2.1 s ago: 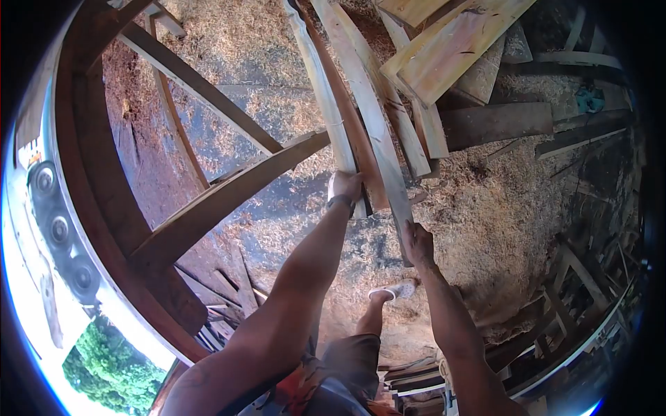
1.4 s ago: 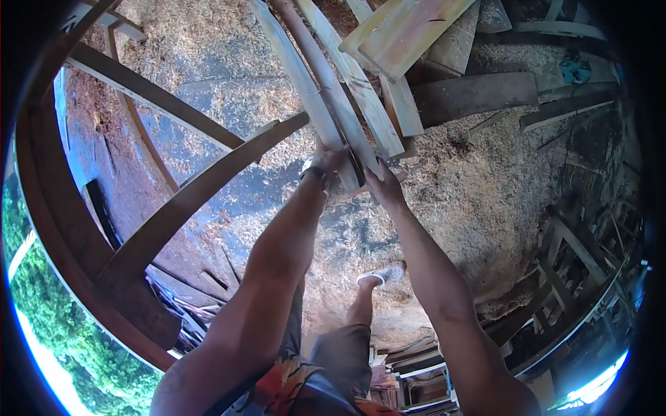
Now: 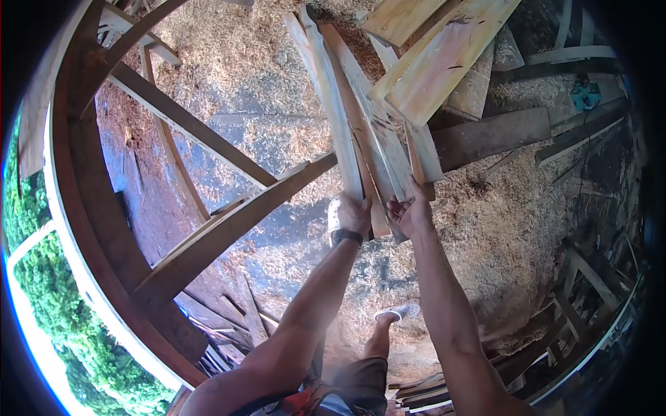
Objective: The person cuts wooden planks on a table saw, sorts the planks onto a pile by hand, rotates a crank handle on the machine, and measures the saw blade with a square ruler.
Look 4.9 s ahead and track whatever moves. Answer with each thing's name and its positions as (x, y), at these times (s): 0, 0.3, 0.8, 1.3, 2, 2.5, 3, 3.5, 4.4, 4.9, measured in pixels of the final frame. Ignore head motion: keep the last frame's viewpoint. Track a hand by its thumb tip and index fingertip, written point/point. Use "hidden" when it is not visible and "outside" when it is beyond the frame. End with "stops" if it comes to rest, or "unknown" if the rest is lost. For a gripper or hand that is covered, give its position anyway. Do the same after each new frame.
pale knotty wooden plank: (378, 125) (372, 124) (358, 116) (358, 125) (358, 125) hidden hidden hidden hidden hidden
light tan wooden plank: (415, 133) (415, 133) (415, 133) (417, 137) (402, 130) (361, 128) (336, 126) (349, 146) stops
left hand: (370, 196)/(350, 195) (369, 192)/(351, 191) (355, 197)/(348, 191) (323, 312)/(306, 297) (318, 314)/(302, 304) (319, 313)/(305, 302) (335, 341)/(328, 325) outside outside/(406, 413) outside
right hand: (413, 179)/(397, 192) (397, 180)/(391, 175) (391, 204)/(384, 201) (415, 176)/(449, 152) (409, 210)/(427, 198) (381, 245)/(403, 234) (364, 283)/(390, 256) (401, 370)/(408, 366) (294, 404)/(294, 402) outside

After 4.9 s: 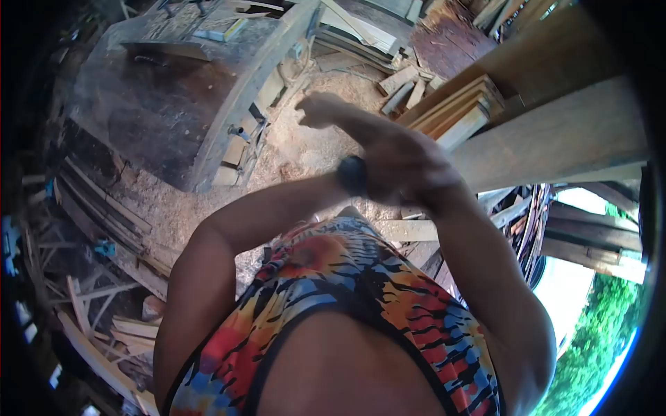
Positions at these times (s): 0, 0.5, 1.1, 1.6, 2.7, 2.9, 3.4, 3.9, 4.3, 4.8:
left hand: (414, 199)/(437, 170) (341, 83)/(324, 60) (210, 73)/(232, 56) (250, 78)/(244, 81) (270, 194)/(273, 196) (249, 199)/(252, 200) (227, 149)/(228, 144) unknown
right hand: (306, 128)/(305, 115) (308, 70)/(288, 65) outside (232, 62)/(219, 59) (351, 119)/(355, 112) (320, 138)/(315, 132) (316, 117)/(317, 118) unknown

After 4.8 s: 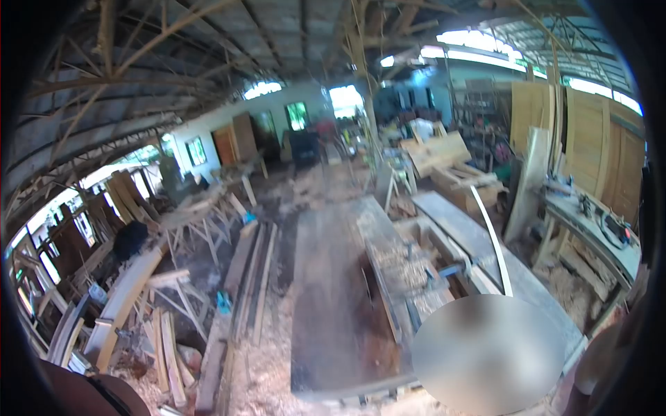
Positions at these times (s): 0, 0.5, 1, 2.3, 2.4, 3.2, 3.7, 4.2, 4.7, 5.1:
left hand: (231, 400)/(237, 382) (321, 412)/(342, 403) outside/(305, 415) outside outside outside outside outside outside (208, 407)/(209, 412)
right hand: (491, 350)/(483, 325) (505, 384)/(499, 356) outside outside outside outside outside outside outside outside

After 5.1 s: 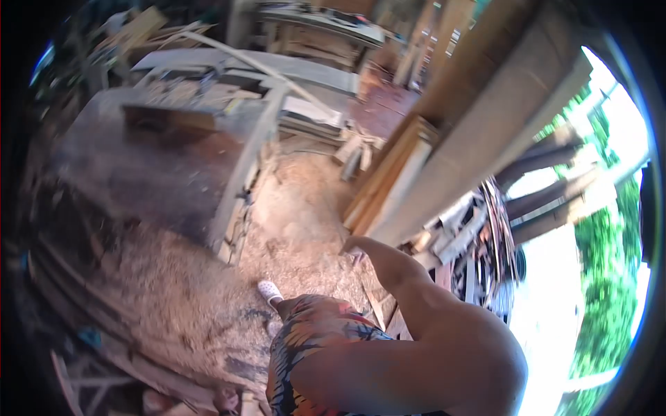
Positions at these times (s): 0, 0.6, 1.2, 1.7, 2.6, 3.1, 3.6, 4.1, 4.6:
thick rough-edged wooden plank: (401, 187) (401, 187) (401, 181) (394, 193) (376, 187) (319, 125) (293, 163) (280, 194) (199, 157)
left hand: (217, 384)/(224, 385) (237, 334)/(239, 337) (286, 339)/(284, 336) (286, 308)/(282, 311) (345, 229)/(322, 199) (341, 159)/(321, 147) (293, 156)/(290, 154) (262, 182)/(262, 186) (233, 165)/(205, 169)
right hand: (338, 254)/(342, 252) (405, 213)/(410, 215) (416, 157)/(426, 144) (410, 178)/(413, 162) (425, 145)/(416, 133) (430, 99)/(416, 74) (420, 227)/(410, 217) (404, 215)/(404, 219) (284, 173)/(288, 177)

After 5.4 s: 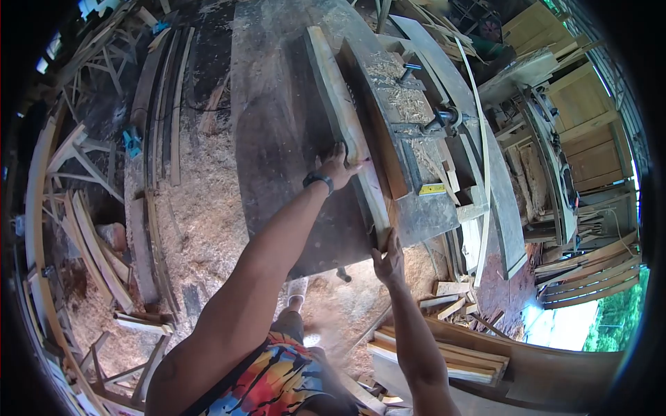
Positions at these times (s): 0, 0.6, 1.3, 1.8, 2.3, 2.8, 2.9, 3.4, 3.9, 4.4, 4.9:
thick rough-edged wooden plank: (352, 135) (373, 162) (373, 162) (373, 162) (373, 162) (373, 162) (373, 162) (373, 162) (373, 162) hidden hidden
left hand: (359, 164)/(339, 143) (248, 341)/(239, 326) (246, 290)/(241, 287) (253, 279)/(251, 276) (284, 292)/(282, 288) (282, 289)/(281, 285) (282, 289)/(282, 285) (281, 286)/(282, 282) (280, 283)/(282, 280) (273, 271)/(265, 262) (285, 282)/(280, 278)
right hand: (374, 250)/(396, 228) (353, 267)/(351, 269) (360, 272)/(360, 270) (359, 277)/(364, 270) (344, 286)/(347, 277) (335, 291)/(354, 281) (327, 298)/(344, 285) (343, 288)/(359, 281) (357, 289)/(378, 275) (371, 261)/(373, 258) (380, 255)/(381, 254)

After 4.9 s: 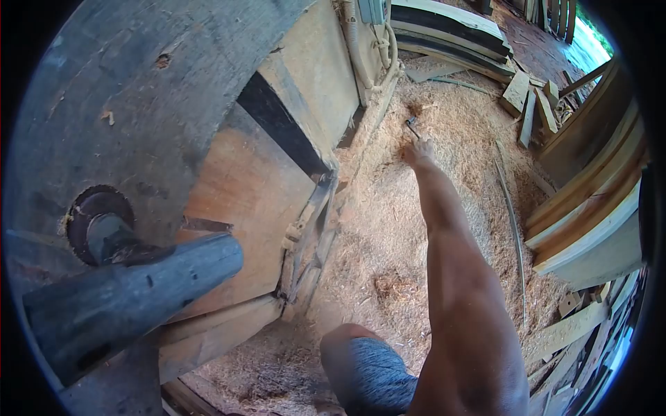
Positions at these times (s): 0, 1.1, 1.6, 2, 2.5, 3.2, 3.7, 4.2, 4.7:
bent metal crank rod: (415, 132) (344, 341) (258, 407) (268, 388) (288, 377) (274, 414) (296, 388) (263, 413) (279, 389)
right hand: (408, 147)/(410, 147) (340, 257)/(331, 251) (279, 348)/(280, 349) (283, 328)/(290, 331) (293, 326)/(304, 321) (277, 369)/(278, 368) (312, 353)/(322, 352) (276, 365)/(281, 364) (293, 347)/(297, 353)

